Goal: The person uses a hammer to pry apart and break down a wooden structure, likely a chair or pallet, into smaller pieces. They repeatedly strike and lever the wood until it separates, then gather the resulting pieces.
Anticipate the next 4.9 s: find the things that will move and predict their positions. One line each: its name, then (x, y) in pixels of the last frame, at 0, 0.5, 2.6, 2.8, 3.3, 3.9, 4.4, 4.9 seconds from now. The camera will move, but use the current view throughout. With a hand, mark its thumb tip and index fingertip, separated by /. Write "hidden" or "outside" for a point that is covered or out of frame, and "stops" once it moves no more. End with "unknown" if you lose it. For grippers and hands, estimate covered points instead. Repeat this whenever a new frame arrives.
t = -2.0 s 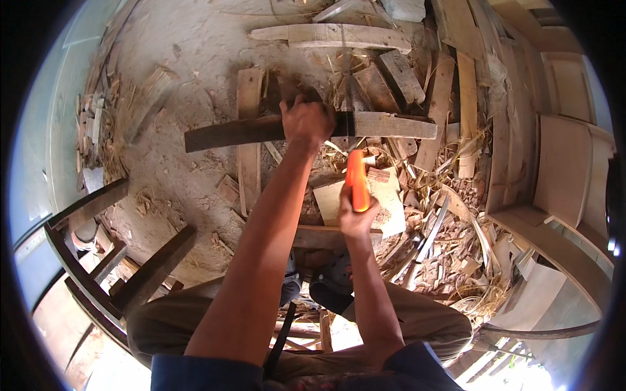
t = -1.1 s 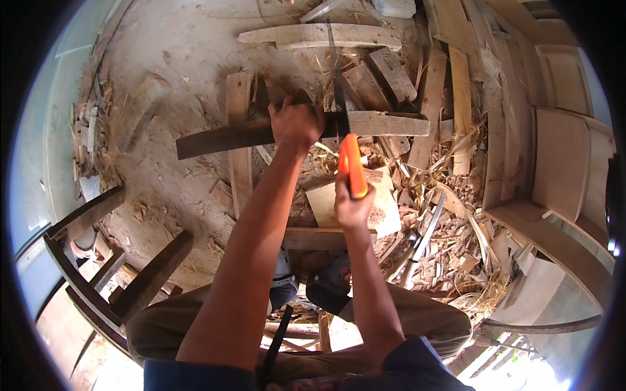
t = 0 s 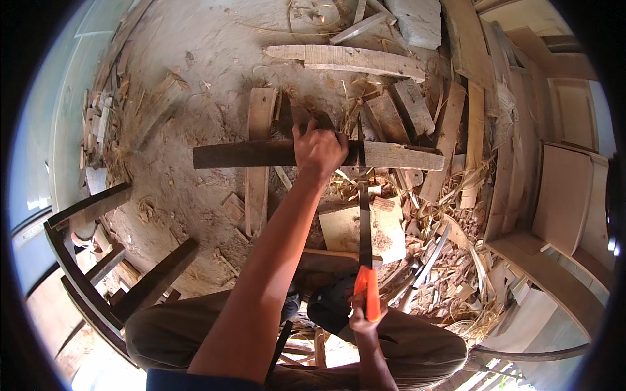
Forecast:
hand saw with orange handle: (366, 244) (364, 243) (366, 173) (359, 230) (361, 253) (365, 213) (368, 190) (362, 189)
right hand: (358, 292)/(360, 279) (357, 291)/(359, 280) (352, 219)/(352, 218) (352, 273)/(355, 269) (354, 296)/(360, 279) (354, 256)/(354, 259) (357, 248)/(357, 250) (348, 234)/(349, 232)

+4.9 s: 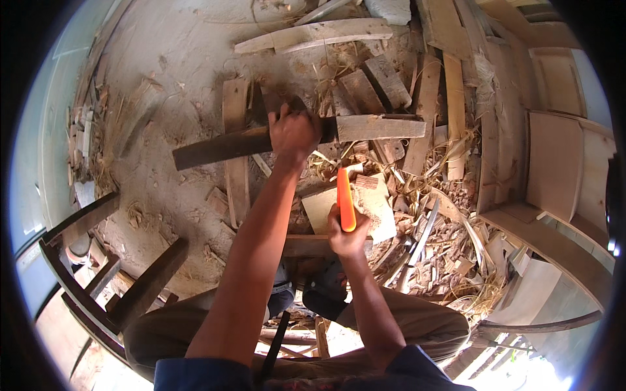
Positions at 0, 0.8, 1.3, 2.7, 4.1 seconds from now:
hand saw with orange handle: (341, 169) (344, 154) (343, 155) (348, 179) (348, 157)
left hand: (309, 114)/(304, 116) (308, 136)/(308, 110) (312, 141)/(310, 125) (317, 138)/(317, 117) (318, 129)/(314, 118)
right hand: (332, 216)/(332, 213) (336, 196)/(338, 199) (329, 196)/(331, 194) (339, 235)/(339, 242) (340, 196)/(338, 211)

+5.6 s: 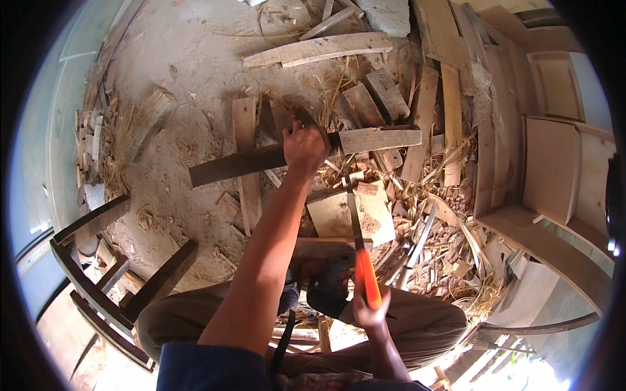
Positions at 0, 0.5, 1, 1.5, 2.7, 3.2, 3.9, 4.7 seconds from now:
hand saw with orange handle: (357, 233) (367, 249) (365, 238) (352, 206) (354, 178) (344, 181) (344, 180) (344, 159)
left hand: (320, 128)/(313, 136) (323, 129)/(316, 138) (325, 131)/(317, 136) (323, 131)/(313, 133) (317, 147)/(316, 121) (326, 139)/(316, 135) (331, 146)/(318, 136) (323, 135)/(316, 132)
right hand: (358, 281)/(356, 280) (369, 303)/(368, 289) (364, 279)/(370, 264) (349, 253)/(348, 252) (348, 235)/(346, 228) (342, 240)/(340, 236) (335, 226)/(336, 230) (335, 212)/(333, 212)

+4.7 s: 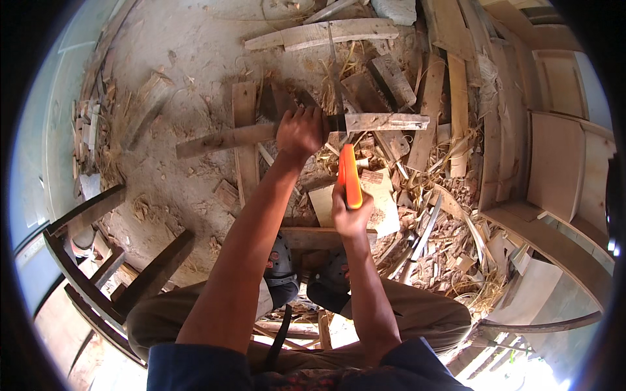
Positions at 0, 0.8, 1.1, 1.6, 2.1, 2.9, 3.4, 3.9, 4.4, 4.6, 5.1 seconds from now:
hand saw with orange handle: (345, 145) (348, 143) (355, 221) (350, 179) (346, 136) (349, 164) (348, 141) (346, 178) (348, 167) (350, 157) (347, 153)
left hand: (323, 120)/(316, 117) (322, 122)/(315, 119) (320, 120)/(316, 118) (320, 120)/(314, 119) (322, 119)/(316, 116) (322, 119)/(315, 115) (323, 122)/(316, 118) (321, 118)/(314, 114) (318, 105)/(311, 106) (314, 109)/(306, 113) (310, 98)/(303, 103)
right hand: (336, 200)/(334, 201) (343, 200)/(342, 204) (354, 264)/(357, 247) (347, 232)/(350, 222) (338, 185)/(338, 192) (343, 226)/(343, 229) (339, 195)/(340, 201) (336, 225)/(339, 228) (341, 215)/(341, 215) (344, 208)/(344, 208) (341, 197)/(343, 205)

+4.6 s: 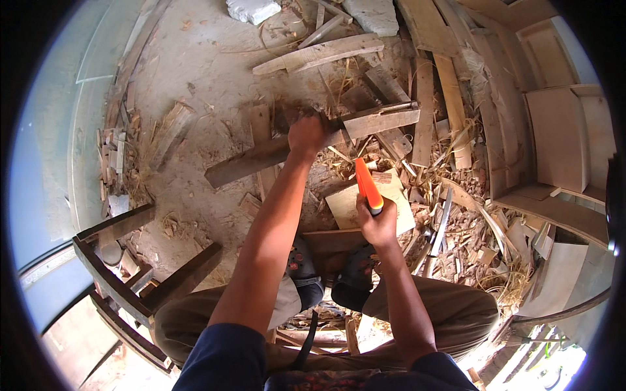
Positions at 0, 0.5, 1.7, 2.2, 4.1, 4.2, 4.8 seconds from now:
hand saw with orange handle: (358, 159) (355, 157) (357, 169) (366, 181) (355, 192) (356, 193) (354, 161)
left hand: (323, 124)/(317, 128) (319, 114)/(314, 120) (327, 122)/(318, 112) (330, 151)/(328, 136) (326, 139)/(323, 135) (326, 140)/(323, 135) (331, 139)/(323, 135)
right hand: (358, 206)/(358, 206) (354, 197)/(357, 204) (360, 207)/(359, 209) (364, 224)/(363, 215) (356, 242)/(359, 246) (357, 243)/(359, 248) (351, 213)/(352, 221)

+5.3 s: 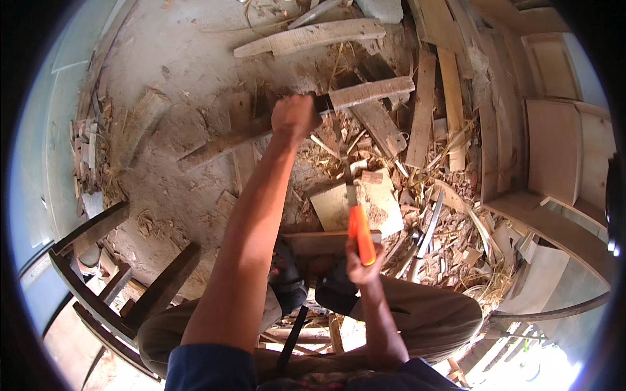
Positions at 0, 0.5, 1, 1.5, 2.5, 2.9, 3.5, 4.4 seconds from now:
hand saw with orange handle: (352, 197) (355, 198) (351, 166) (348, 140) (357, 212) (355, 207) (348, 153) (368, 237)
long curved wooden plank: (295, 112) (298, 121) (296, 121) (298, 118) (295, 119) (293, 118) (296, 119) (298, 125)
left hand: (316, 118)/(309, 111) (319, 128)/(310, 119) (323, 124)/(314, 115) (322, 127)/(311, 116) (317, 124)/(311, 115) (320, 126)/(309, 116) (324, 122)/(310, 117) (326, 130)/(311, 108)
right hand: (346, 246)/(348, 251) (356, 253)/(355, 260) (350, 222)/(351, 226) (345, 202)/(344, 208) (360, 254)/(359, 251) (359, 258)/(358, 254) (351, 210)/(353, 215) (372, 292)/(373, 292)

